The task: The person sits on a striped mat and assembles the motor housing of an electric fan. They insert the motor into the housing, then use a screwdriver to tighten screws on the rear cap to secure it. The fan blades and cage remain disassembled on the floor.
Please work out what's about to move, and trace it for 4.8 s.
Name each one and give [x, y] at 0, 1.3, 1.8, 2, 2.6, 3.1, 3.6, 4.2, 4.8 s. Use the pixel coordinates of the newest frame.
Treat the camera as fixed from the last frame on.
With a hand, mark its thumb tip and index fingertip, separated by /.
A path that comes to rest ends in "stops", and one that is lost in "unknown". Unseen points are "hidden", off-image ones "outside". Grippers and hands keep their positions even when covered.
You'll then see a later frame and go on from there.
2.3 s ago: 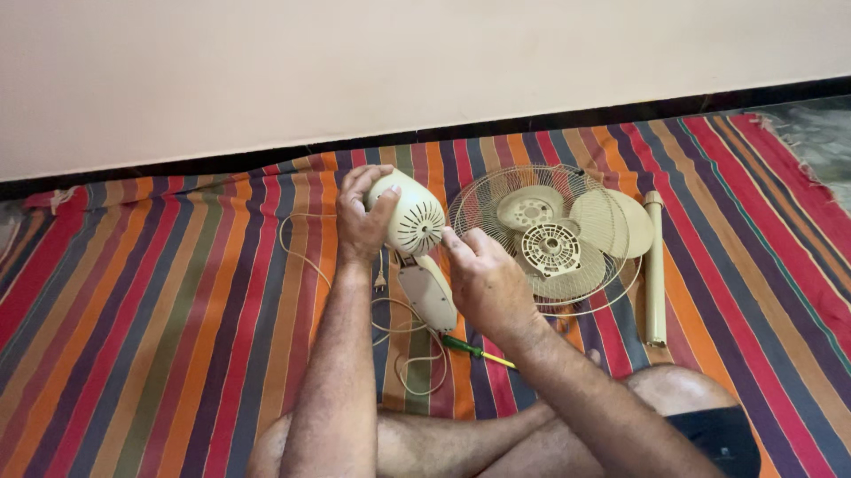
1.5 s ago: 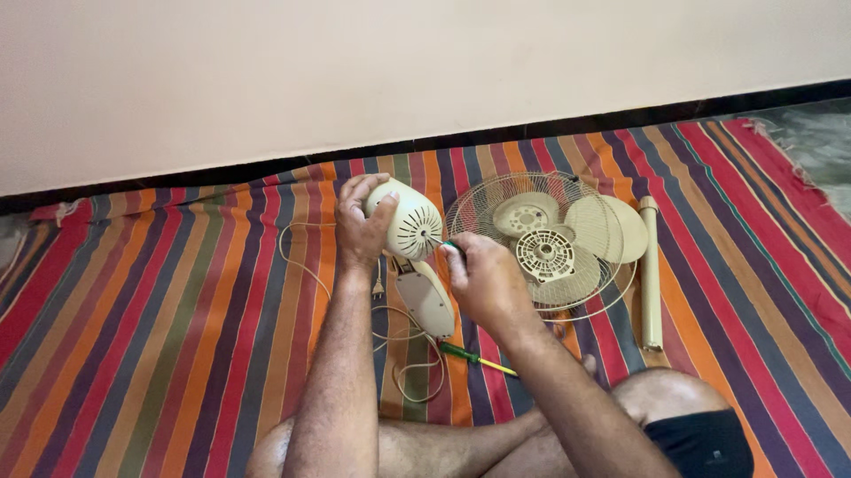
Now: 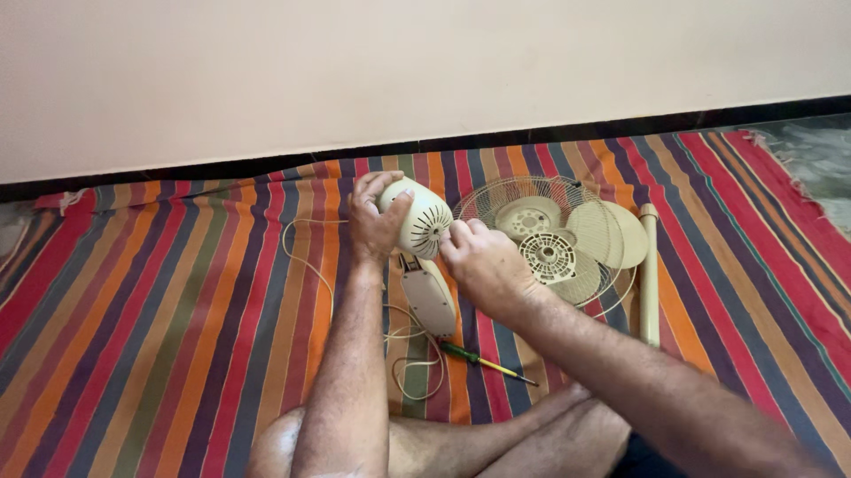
small green-handled screwdriver with steel shaft: [448, 238] [461, 246] [458, 246] [447, 243] [474, 246] [453, 248] [456, 243] [465, 244] [465, 244]
right hand: [462, 264]/[455, 243] [446, 248]/[451, 233] [440, 243]/[453, 243] [442, 259]/[453, 250] [449, 233]/[464, 221] [446, 248]/[444, 236] [440, 241]/[446, 232] [450, 237]/[458, 232] [444, 234]/[461, 221]

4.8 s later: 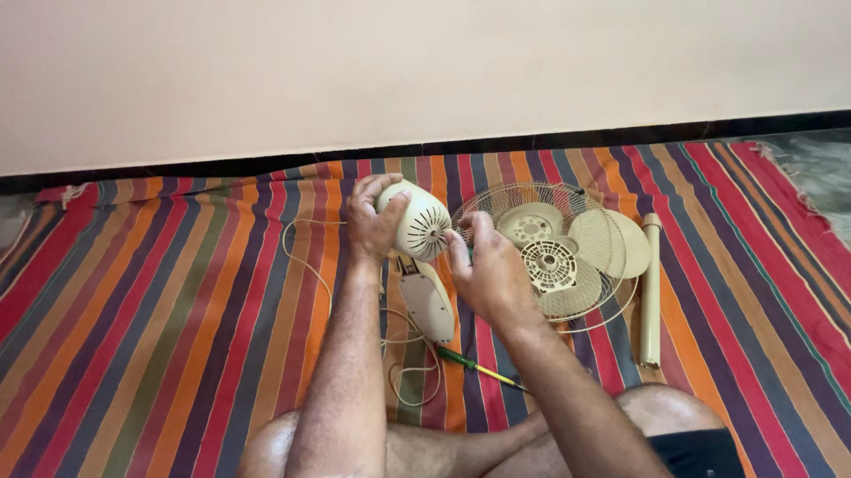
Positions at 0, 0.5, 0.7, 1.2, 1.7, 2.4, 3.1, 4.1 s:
small green-handled screwdriver with steel shaft: [467, 246] [463, 247] [467, 246] [470, 246] [467, 248] [495, 255] hidden [484, 266]
right hand: [447, 235]/[464, 222] [444, 243]/[463, 225] [450, 241]/[457, 232] [455, 242]/[459, 237] [451, 248]/[456, 242] [473, 251]/[481, 229] [395, 257]/[449, 202] [467, 263]/[466, 250]

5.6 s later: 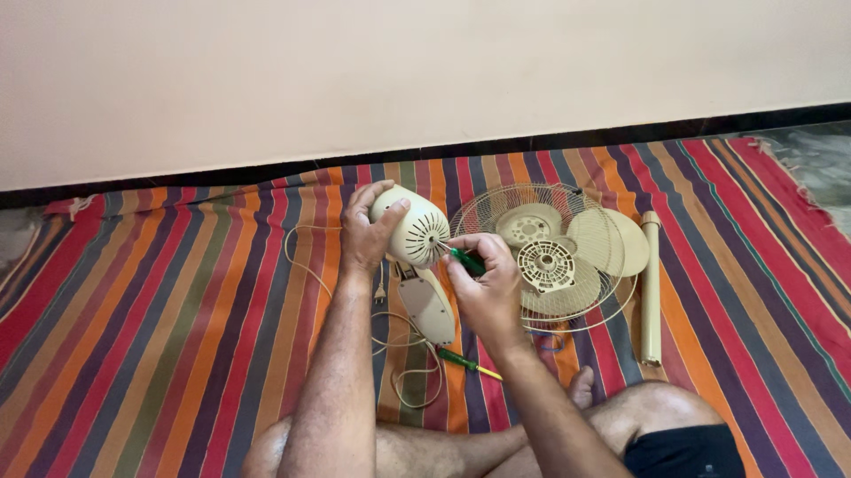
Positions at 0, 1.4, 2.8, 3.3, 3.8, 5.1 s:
right hand: [450, 255]/[455, 244] [452, 258]/[465, 229] [459, 275]/[443, 256] [453, 271]/[447, 252] [453, 270]/[450, 251] [455, 271]/[454, 250]

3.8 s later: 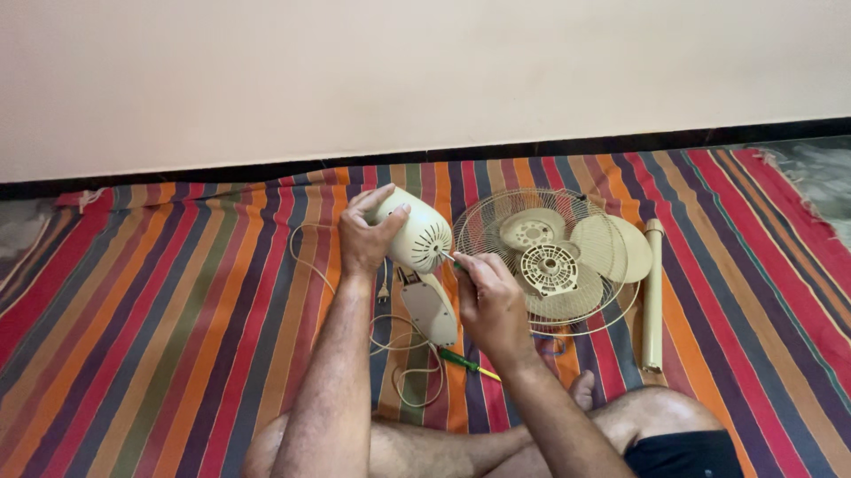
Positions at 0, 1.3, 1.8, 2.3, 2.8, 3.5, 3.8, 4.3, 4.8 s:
small green-handled screwdriver with steel shaft: [457, 264] [462, 268] [464, 269] [455, 267] [460, 266] [457, 274] [458, 274] [463, 282] hidden
right hand: [457, 272]/[455, 253] [459, 273]/[459, 253] [457, 275]/[459, 255] [453, 275]/[456, 252] [453, 270]/[462, 253] [448, 271]/[447, 263] [446, 269]/[448, 260] [469, 265]/[464, 251] [405, 286]/[460, 218]

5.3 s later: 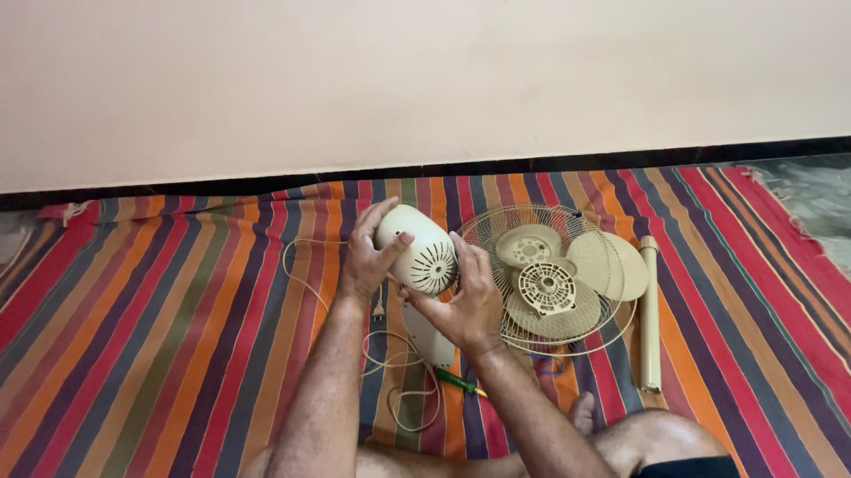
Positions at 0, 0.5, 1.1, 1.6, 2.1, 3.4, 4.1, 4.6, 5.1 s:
small green-handled screwdriver with steel shaft: hidden hidden [479, 282] [479, 297] [469, 293] [463, 298] [459, 292] [458, 302] [458, 285]
left hand: [414, 235]/[395, 201] [396, 209]/[398, 201] [402, 223]/[403, 206] [396, 218]/[398, 204] [398, 217]/[399, 203] [403, 218]/[401, 203] [398, 216]/[398, 201] [396, 215]/[396, 200] [390, 219]/[392, 202]
right hand: [404, 291]/[457, 233] [407, 290]/[460, 233] [475, 287]/[464, 254] [478, 302]/[472, 284] [466, 300]/[470, 291] [456, 299]/[460, 286] [447, 294]/[468, 282] [446, 300]/[459, 269] [449, 292]/[468, 264]

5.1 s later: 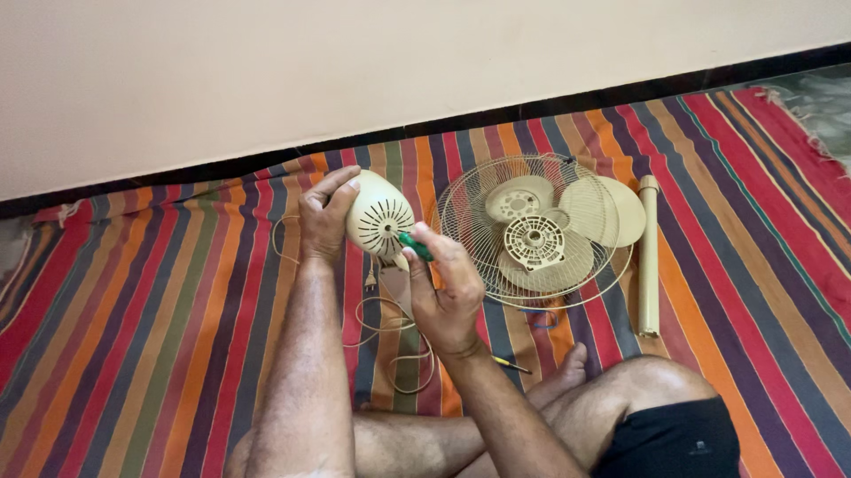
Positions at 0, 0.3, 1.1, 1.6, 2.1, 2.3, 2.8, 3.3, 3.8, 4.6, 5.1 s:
small green-handled screwdriver with steel shaft: [412, 244] [409, 242] [409, 248] [407, 242] [404, 243] [397, 243] [402, 237] [409, 239] [411, 241] [465, 233] hidden
left hand: [352, 186]/[356, 170] [352, 186]/[356, 170] [349, 186]/[353, 170] [347, 188]/[351, 172] [353, 186]/[355, 171] [352, 186]/[353, 172] [351, 188]/[352, 173] [358, 189]/[355, 174] [360, 188]/[357, 173] [372, 189]/[367, 175] [322, 188]/[353, 174]
right hand: [405, 252]/[420, 221] [404, 255]/[418, 220] [413, 264]/[417, 234] [413, 252]/[410, 231] [404, 256]/[407, 239] [404, 255]/[400, 232] [402, 250]/[402, 222] [413, 249]/[407, 229] [424, 248]/[413, 235] [433, 239]/[454, 206] [381, 268]/[425, 195]

